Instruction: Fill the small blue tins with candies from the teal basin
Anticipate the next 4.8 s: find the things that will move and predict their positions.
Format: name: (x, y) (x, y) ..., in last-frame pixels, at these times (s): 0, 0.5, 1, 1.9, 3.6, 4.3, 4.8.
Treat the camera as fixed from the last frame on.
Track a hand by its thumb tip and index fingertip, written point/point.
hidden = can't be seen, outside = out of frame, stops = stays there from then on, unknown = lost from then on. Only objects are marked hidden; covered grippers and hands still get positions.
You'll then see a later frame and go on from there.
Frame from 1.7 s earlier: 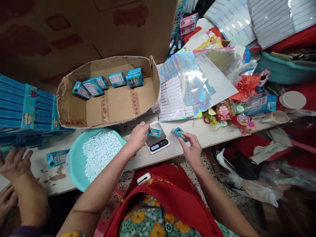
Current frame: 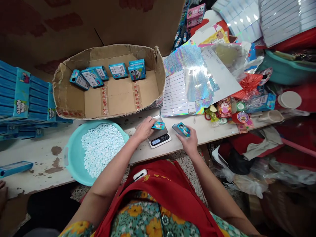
small blue tin: (158, 125) (25, 162) (48, 158) (48, 158) hidden hidden hidden
small blue tin: (181, 130) (158, 126) (157, 125) (131, 137) (155, 125) stops
small blue tin: (137, 72) (137, 72) (137, 72) (137, 72) (133, 73) (178, 125) (184, 135)
left hand: (154, 130)/(156, 121) (39, 158)/(28, 156) unknown
right hand: (179, 134)/(188, 126) (154, 129)/(157, 121) (181, 128)/(182, 122) (128, 143)/(128, 134) (188, 123)/(191, 116) (171, 133)/(175, 122) (174, 142)/(182, 136)

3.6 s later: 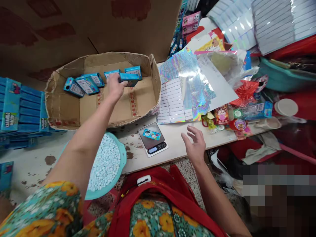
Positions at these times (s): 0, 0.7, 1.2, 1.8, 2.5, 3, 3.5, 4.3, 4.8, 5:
small blue tin: (151, 134) (151, 134) (153, 135) (38, 174) (44, 167) stops
small blue tin: (129, 80) (175, 134) (182, 143) (170, 142) (151, 152) (130, 150) (104, 155) (99, 156) stops
left hand: (125, 77)/(120, 81) (96, 151)/(91, 150) (143, 142)/(146, 135) (28, 176)/(20, 178) (91, 158)/(89, 157) (64, 171)/(74, 168) (28, 180)/(43, 178) (18, 179)/(39, 176) (13, 180)/(33, 175) (11, 182)/(33, 175)
right hand: (185, 135)/(188, 127) (166, 149)/(170, 136) (170, 156)/(178, 149) (158, 150)/(153, 138) (125, 155)/(117, 158) (90, 184)/(101, 162) (78, 182)/(76, 173) (68, 185)/(68, 174) (65, 184)/(64, 175) (67, 182)/(65, 173)

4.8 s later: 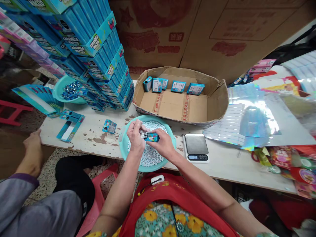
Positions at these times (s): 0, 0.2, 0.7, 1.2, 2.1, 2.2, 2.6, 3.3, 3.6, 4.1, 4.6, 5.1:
small blue tin: (151, 137) (151, 137) (166, 134) (160, 138) (152, 139) (152, 136) (151, 139) (151, 136) (152, 134) (194, 141) (201, 141) (201, 141)
small blue tin: (196, 89) (196, 89) (196, 89) (196, 89) (196, 89) (196, 89) (196, 89) (196, 89) (196, 89) (196, 89) (197, 87) (190, 106)
left hand: (138, 120)/(141, 123) (139, 120)/(143, 123) (158, 128)/(157, 126) (142, 126)/(143, 130) (138, 120)/(140, 125) (137, 119)/(139, 125) (136, 119)/(139, 125) (137, 118)/(143, 125) (141, 117)/(146, 122) (154, 125)/(152, 122) (200, 89)/(202, 81) (197, 96)/(193, 100)
right hand: (148, 141)/(150, 134) (147, 140)/(149, 133) (162, 138)/(166, 131) (157, 141)/(159, 134) (148, 142)/(150, 134) (148, 141)/(150, 133) (148, 140)/(150, 133) (149, 138)/(151, 131) (152, 137)/(154, 130) (198, 142)/(200, 136) (218, 150)/(227, 142) (226, 138)/(237, 129)

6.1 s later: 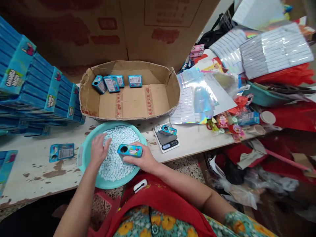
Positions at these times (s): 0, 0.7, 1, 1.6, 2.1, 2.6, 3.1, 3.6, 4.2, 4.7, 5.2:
small blue tin: (130, 151) (135, 146) (124, 151) (120, 145) (118, 144) (113, 147) (113, 146) (135, 140) (123, 149) (120, 147) (122, 146)
left hand: (112, 140)/(111, 135) (108, 141)/(110, 144) (89, 144)/(94, 147) (87, 139)/(92, 145) (83, 137)/(89, 144) (77, 139)/(82, 142) (63, 145)/(77, 142) (127, 138)/(125, 135) (86, 145)/(90, 148) (80, 142)/(89, 149) (83, 140)/(92, 145)
right hand: (124, 161)/(128, 151) (127, 155)/(131, 146) (117, 160)/(115, 152) (110, 157)/(111, 147) (105, 156)/(105, 146) (101, 158)/(101, 147) (101, 157)/(101, 146) (124, 151)/(126, 140) (114, 158)/(113, 149) (109, 158)/(109, 148) (110, 157)/(111, 146)

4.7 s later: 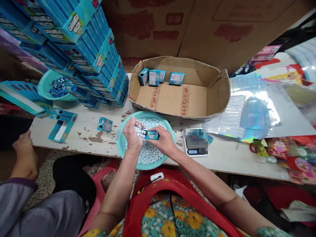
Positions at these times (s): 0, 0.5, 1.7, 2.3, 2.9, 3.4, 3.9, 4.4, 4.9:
small blue tin: (200, 137) (200, 137) (200, 137) (200, 137) (200, 137) (202, 136) (160, 133) (153, 130) (110, 112)
small blue tin: (151, 135) (152, 135) (230, 148) (229, 151) stops
left hand: (133, 118)/(136, 126) (137, 117)/(139, 124) (144, 125)/(145, 127) (153, 124)/(150, 124) (150, 124)/(148, 127) (151, 125)/(150, 126) (148, 114)/(152, 116) (144, 120)/(146, 115) (121, 116)/(109, 109)
right hand: (147, 140)/(148, 132) (148, 139)/(150, 130) (245, 150)/(253, 145) (243, 155)/(255, 150) (227, 140)/(224, 136) (203, 137)/(207, 132) (161, 137)/(162, 130) (154, 133)/(155, 126) (204, 136)/(223, 129)

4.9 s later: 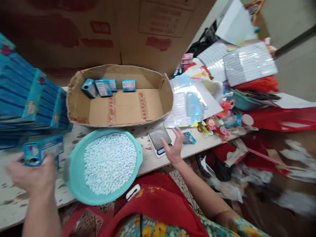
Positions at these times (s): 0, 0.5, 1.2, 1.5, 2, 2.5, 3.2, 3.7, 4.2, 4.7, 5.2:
small blue tin: (43, 150) (70, 144) stops
small blue tin: (188, 138) (182, 137) (166, 136) (166, 136) (167, 137) (142, 150) (165, 141) (165, 137) stops
small blue tin: (103, 88) (103, 88) (103, 88) (103, 88) (103, 88) (103, 88) (103, 88) (105, 87) (169, 121) (202, 151) (192, 142)
left hand: (62, 151)/(37, 149) (84, 144)/(76, 142) (105, 144)/(105, 148) (85, 147)/(94, 149) (98, 146)/(103, 149) (127, 138)/(130, 146) (110, 142)/(107, 140) (115, 86)/(110, 86) (168, 121)/(167, 114) (133, 142)/(132, 137) (167, 141)/(166, 134)
right hand: (162, 140)/(173, 130) (182, 139)/(186, 134) (188, 137)/(189, 132) (186, 136)/(186, 133) (172, 139)/(174, 131) (143, 156)/(142, 147) (165, 143)/(166, 138) (187, 144)/(192, 136) (176, 132)/(179, 113) (200, 152)/(204, 148) (186, 146)/(201, 138)

